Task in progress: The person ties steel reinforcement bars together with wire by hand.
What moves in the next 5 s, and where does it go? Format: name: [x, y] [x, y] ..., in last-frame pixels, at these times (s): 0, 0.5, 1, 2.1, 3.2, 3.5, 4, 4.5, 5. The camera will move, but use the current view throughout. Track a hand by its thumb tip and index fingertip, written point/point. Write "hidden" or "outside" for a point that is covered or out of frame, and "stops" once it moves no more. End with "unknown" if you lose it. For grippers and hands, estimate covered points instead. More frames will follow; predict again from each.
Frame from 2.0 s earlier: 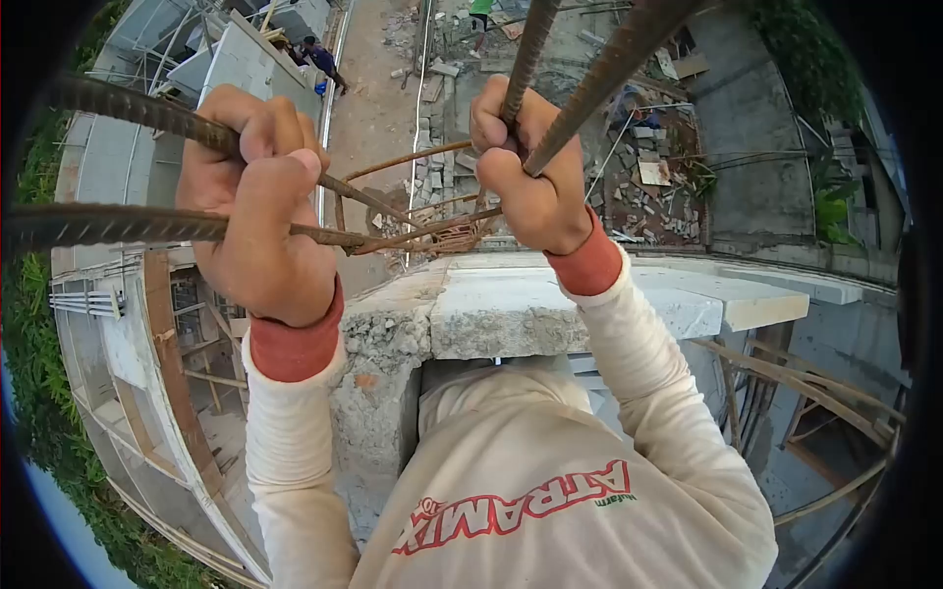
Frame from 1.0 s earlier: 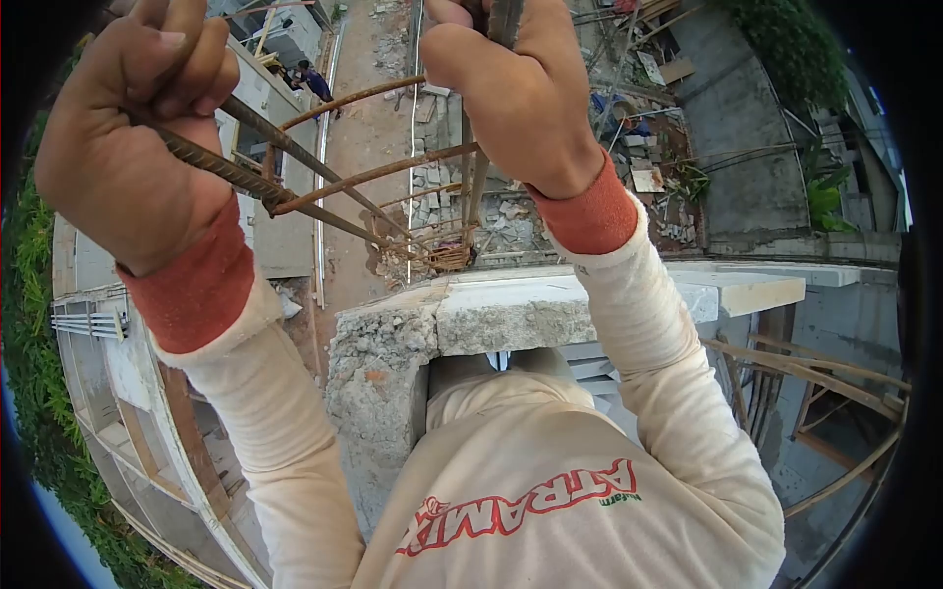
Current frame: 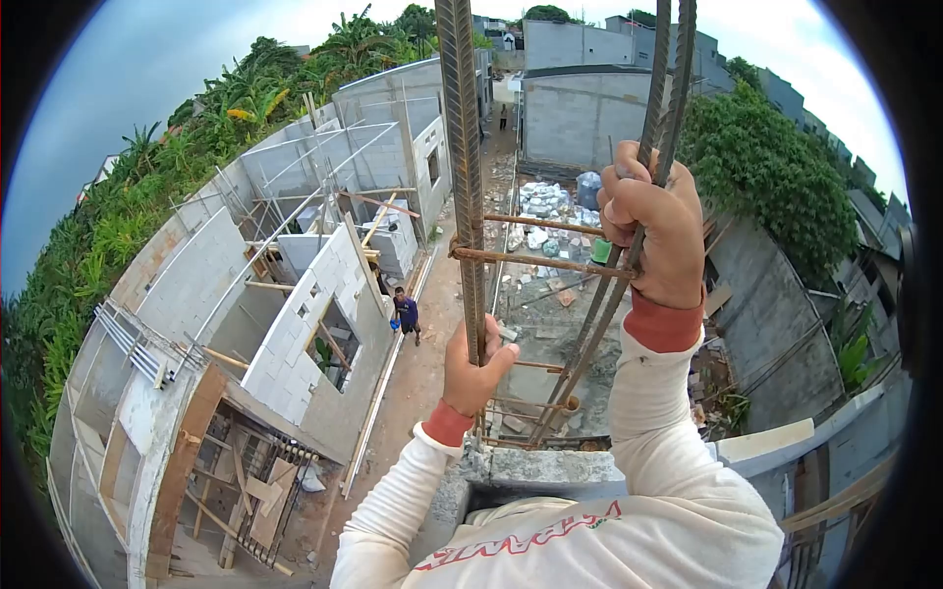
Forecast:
long rusty rebar column cage: [542, 265] [506, 244] [477, 246] [546, 257] [508, 106] [566, 371] [556, 377] stops
left hand: [516, 357]/[497, 334] [482, 330]/[470, 326] [469, 322]/[458, 317] [478, 149]/[461, 143] [491, 225]/[475, 212] [492, 273]/[483, 262] [477, 279]/[470, 270] [471, 267]/[465, 261] [472, 251]/[468, 246]
right hand: [615, 192]/[649, 195] [582, 398]/[570, 269] [539, 334]/[547, 322] [583, 181]/[613, 179] [491, 209]/[505, 184] [616, 251]/[598, 225] [546, 299]/[550, 299] [561, 299]/[565, 301] [559, 295]/[563, 295]

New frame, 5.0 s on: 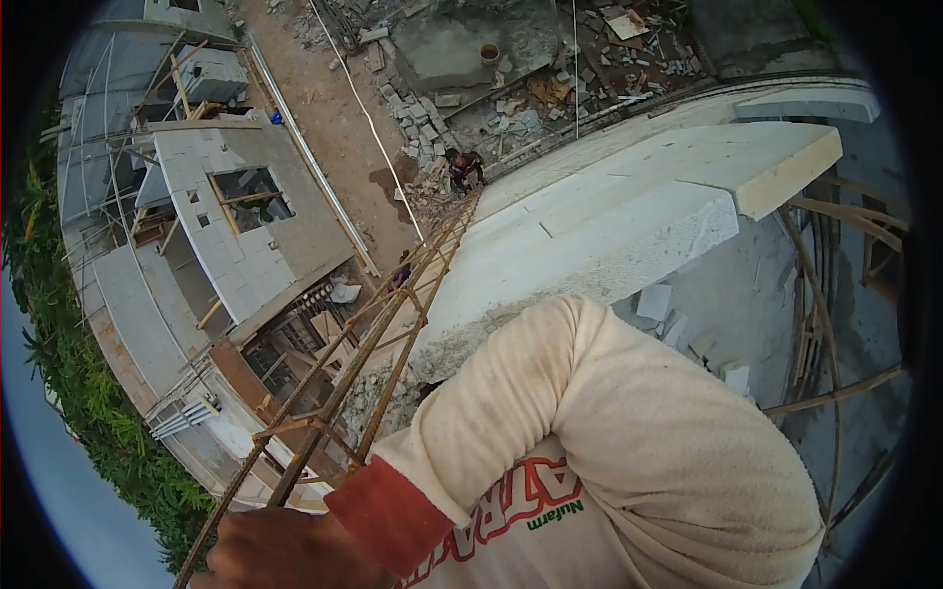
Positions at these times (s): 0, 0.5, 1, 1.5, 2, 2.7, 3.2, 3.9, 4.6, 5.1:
long rusty rebar column cage: [361, 365] [350, 354] [339, 314] [340, 324] [332, 314] [312, 392] [319, 397] [330, 382] [330, 383] [289, 421]
left hand: outside/[151, 581] outside unknown
right hand: outside outside/[192, 586] [239, 521]/[188, 492] [284, 469]/[231, 447] [317, 410]/[277, 392] [359, 380]/[320, 359] [363, 376]/[331, 365] [380, 357]/[352, 345] [378, 357]/[353, 339] [320, 429]/[246, 366]

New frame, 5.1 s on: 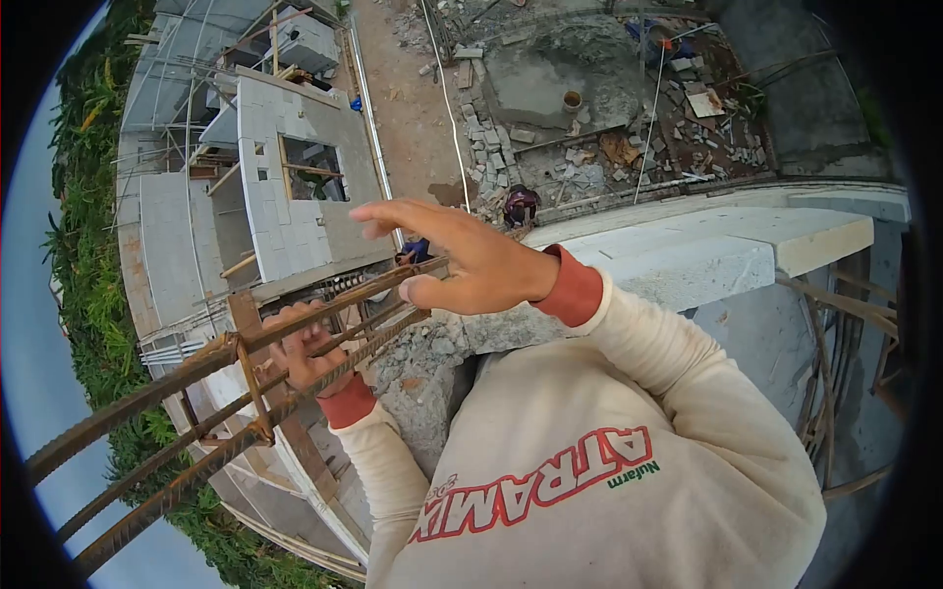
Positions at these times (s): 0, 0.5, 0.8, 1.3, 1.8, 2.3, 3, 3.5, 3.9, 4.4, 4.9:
long rusty rebar column cage: [346, 324] [260, 354] [315, 341] [330, 365] [348, 356] [351, 351] [335, 360] [340, 350] [332, 370] [313, 356] [296, 343]
left hand: [285, 327]/[292, 332] [301, 316]/[304, 317] [322, 320]/[320, 326] [335, 352]/[327, 349] [329, 346]/[321, 342] [335, 347]/[326, 343] [324, 353]/[315, 349] [326, 351]/[315, 347] [317, 352]/[311, 351] [327, 345]/[315, 341] [316, 344]/[310, 345]
right hand: [408, 309]/[364, 220] [279, 416]/[294, 373] [318, 372]/[328, 366] [336, 407]/[348, 393] [343, 387]/[348, 373] [384, 388]/[339, 368] [325, 397]/[331, 388] [341, 395]/[331, 366] [351, 404]/[334, 383] [326, 407]/[308, 397] [306, 390]/[329, 377]

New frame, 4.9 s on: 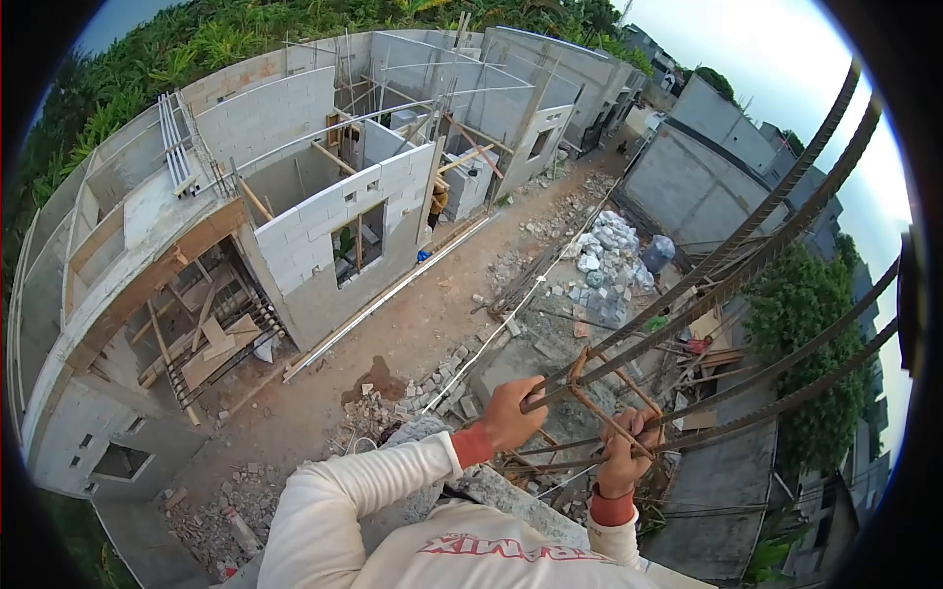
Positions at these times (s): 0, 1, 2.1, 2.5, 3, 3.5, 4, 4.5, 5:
long rusty rebar column cage: [589, 401] [575, 405] [568, 412] [582, 443] [569, 446] stops
left hand: [542, 403]/[531, 398] [538, 395]/[534, 394] [528, 413]/[525, 408] [521, 422]/[519, 416] [520, 408]/[518, 402] stops
right hand: [616, 422]/[633, 428] [607, 416]/[621, 417] [611, 441]/[636, 425] [609, 442]/[632, 421] [593, 449]/[615, 422] [598, 449]/[616, 424] [593, 449]/[610, 424] stops

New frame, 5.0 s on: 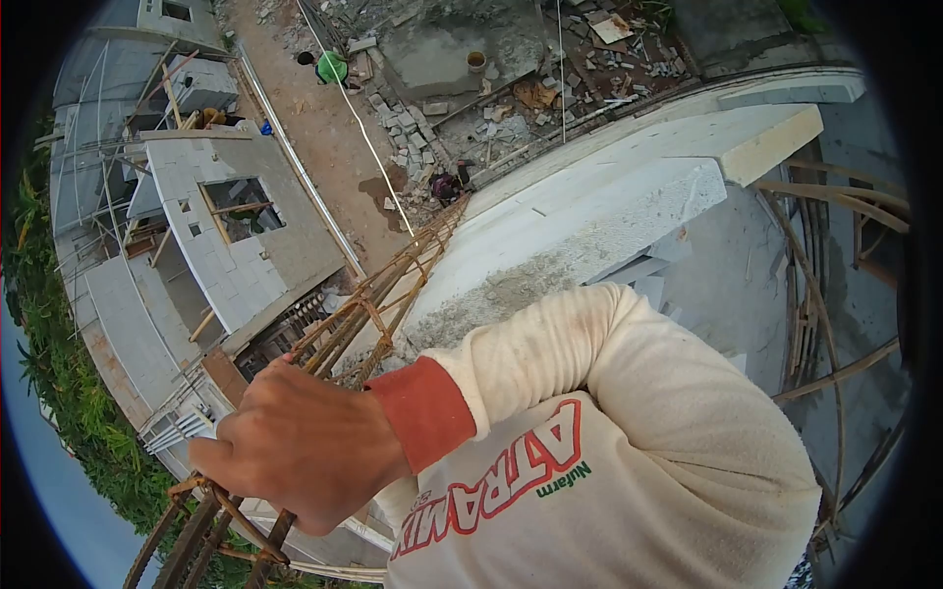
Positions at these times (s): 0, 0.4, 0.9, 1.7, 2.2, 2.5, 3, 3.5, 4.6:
long rusty rebar column cage: [351, 327] [345, 330] [342, 333] [337, 335] [335, 340] [330, 342] [257, 445] [213, 424] [285, 421]
left hand: [273, 411]/[271, 396] [274, 412]/[272, 398] [277, 413]/[275, 398] [280, 418]/[277, 402] [280, 419]/[278, 403] [283, 417]/[281, 401] [281, 401]/[279, 384] [250, 385]/[263, 372] [266, 412]/[276, 399]
right hand: [297, 484]/[250, 453] [296, 482]/[255, 454] [292, 483]/[246, 454] [290, 480]/[244, 454] [290, 477]/[238, 452] [284, 475]/[226, 455] [260, 473]/[224, 453] [242, 488]/[222, 453] [296, 468]/[274, 466]

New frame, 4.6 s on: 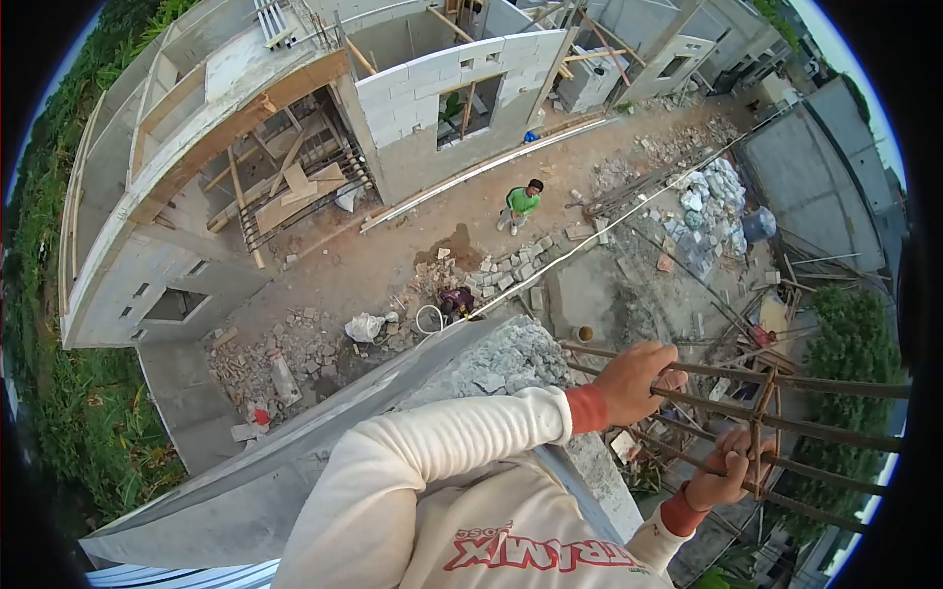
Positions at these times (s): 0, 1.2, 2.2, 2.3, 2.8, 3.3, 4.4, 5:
long rusty rebar column cage: [693, 405] [689, 411] [707, 418] [706, 417] [695, 410] [683, 410] [702, 407] [703, 405]
right hand: [736, 454]/[751, 451] [734, 450]/[750, 446] [601, 450]/[605, 444] [588, 440]/[592, 431] [585, 440]/[588, 436] [631, 429]/[667, 401] [665, 420]/[672, 417] [666, 419]/[674, 414]

